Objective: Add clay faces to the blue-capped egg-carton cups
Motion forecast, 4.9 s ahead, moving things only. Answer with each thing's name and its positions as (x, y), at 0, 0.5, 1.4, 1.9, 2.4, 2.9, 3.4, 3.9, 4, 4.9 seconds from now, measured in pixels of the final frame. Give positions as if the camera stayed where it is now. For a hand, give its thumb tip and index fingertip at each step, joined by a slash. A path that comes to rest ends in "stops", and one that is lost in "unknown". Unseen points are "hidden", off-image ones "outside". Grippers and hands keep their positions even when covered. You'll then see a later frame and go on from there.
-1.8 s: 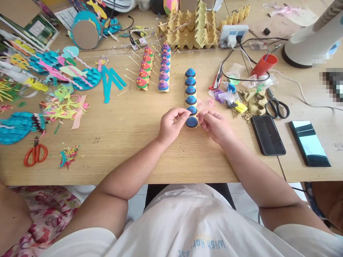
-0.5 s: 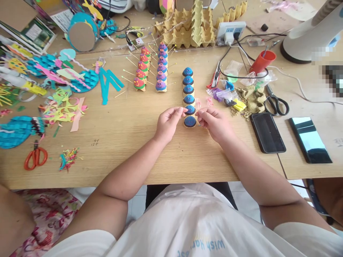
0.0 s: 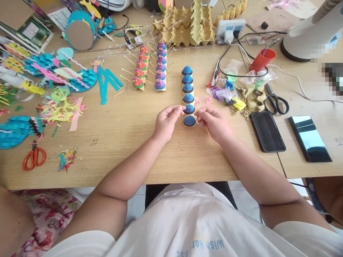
left hand: (182, 105)/(183, 108) (191, 116)/(183, 116) (191, 122)/(182, 122) (191, 121)/(182, 122) (190, 121)/(184, 119) (190, 117)/(187, 115) (191, 119)/(190, 119) (186, 109)/(186, 112) stops
right hand: (194, 110)/(197, 115) (195, 110)/(197, 115) (192, 110)/(192, 116) (192, 110)/(192, 116) (192, 110)/(194, 115) (193, 109)/(193, 118) (188, 116)/(190, 124) (193, 109)/(193, 116) stops

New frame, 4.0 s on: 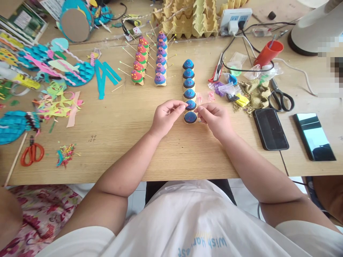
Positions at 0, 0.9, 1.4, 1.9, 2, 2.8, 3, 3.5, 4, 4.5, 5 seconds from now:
left hand: (187, 106)/(186, 106) (186, 104)/(187, 107) (189, 108)/(189, 108) (189, 108)/(191, 109) (191, 110)/(192, 110) (192, 114)/(193, 109) (193, 114)/(193, 109) (195, 118)/(194, 111) (194, 127)/(193, 106) (190, 126)/(192, 110) (191, 122)/(191, 109)
right hand: (195, 104)/(194, 112) (195, 104)/(195, 112) (196, 105)/(198, 111) (195, 105)/(195, 113) (194, 107)/(192, 113) (194, 108)/(192, 114) (193, 110)/(193, 115) (193, 112)/(195, 116) (196, 109)/(201, 109) (198, 110)/(201, 108) (193, 115)/(196, 108)

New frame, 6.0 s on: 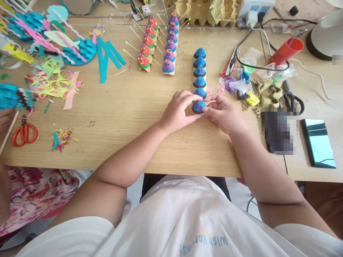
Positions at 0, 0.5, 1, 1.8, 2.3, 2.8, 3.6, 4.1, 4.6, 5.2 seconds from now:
left hand: (198, 114)/(201, 100) (199, 114)/(201, 99) (201, 114)/(202, 97) (200, 107)/(204, 96) (198, 103)/(204, 96) (199, 106)/(204, 96) (200, 106)/(204, 96) (199, 105)/(204, 97) (197, 116)/(203, 103) (201, 111)/(202, 103)
right hand: (201, 108)/(206, 101) (203, 104)/(206, 101) (204, 101)/(205, 97) (204, 102)/(205, 99) (204, 102)/(206, 99) (204, 102)/(206, 99) (204, 102)/(205, 99) (204, 102)/(205, 99) (212, 97)/(213, 95) (207, 105)/(211, 96)

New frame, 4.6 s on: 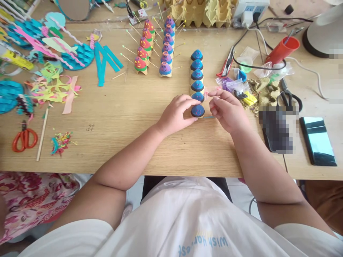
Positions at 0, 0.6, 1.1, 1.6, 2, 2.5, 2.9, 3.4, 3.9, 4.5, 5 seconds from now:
left hand: (195, 117)/(200, 104) (199, 112)/(199, 104) (201, 112)/(198, 109) (199, 110)/(197, 110) (197, 104)/(195, 105) (194, 102)/(189, 103) (192, 98)/(191, 99) (191, 99)/(192, 100) (191, 97)/(189, 100) (192, 97)/(190, 101) (190, 103)/(188, 108)
right hand: (208, 98)/(209, 96) (204, 106)/(207, 97) (199, 107)/(205, 101) (204, 102)/(199, 109) (202, 102)/(203, 110) (203, 101)/(206, 105) (205, 100)/(209, 101) (216, 89)/(221, 102) (212, 97)/(222, 101) (207, 104)/(205, 101) (201, 108)/(201, 106)

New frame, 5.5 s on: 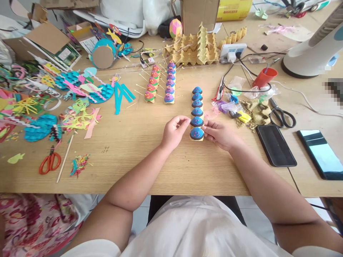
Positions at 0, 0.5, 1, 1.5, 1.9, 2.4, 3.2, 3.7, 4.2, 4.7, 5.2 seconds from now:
left hand: (191, 119)/(189, 121) (190, 117)/(191, 118) (190, 118)/(191, 118) (194, 122)/(194, 118) (191, 120)/(193, 118) (194, 122)/(193, 119) (194, 122)/(191, 121) (193, 120)/(188, 116) (190, 118)/(186, 115) (193, 130)/(192, 118) (189, 131)/(192, 121)

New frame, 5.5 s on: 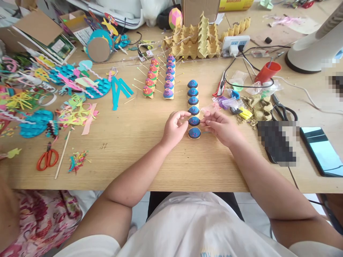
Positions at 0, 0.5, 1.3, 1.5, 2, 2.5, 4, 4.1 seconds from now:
left hand: (186, 123)/(190, 115) (194, 121)/(195, 120) (194, 122)/(195, 120) (197, 123)/(197, 121) (198, 125)/(200, 124) (197, 125)/(198, 124) (187, 100)/(189, 104) (187, 100)/(190, 104)
right hand: (202, 121)/(206, 117) (207, 113)/(207, 120) (203, 119)/(204, 115) (200, 122)/(202, 120) (197, 124)/(197, 128) (198, 124)/(197, 127) (212, 94)/(209, 103) (212, 94)/(208, 104)

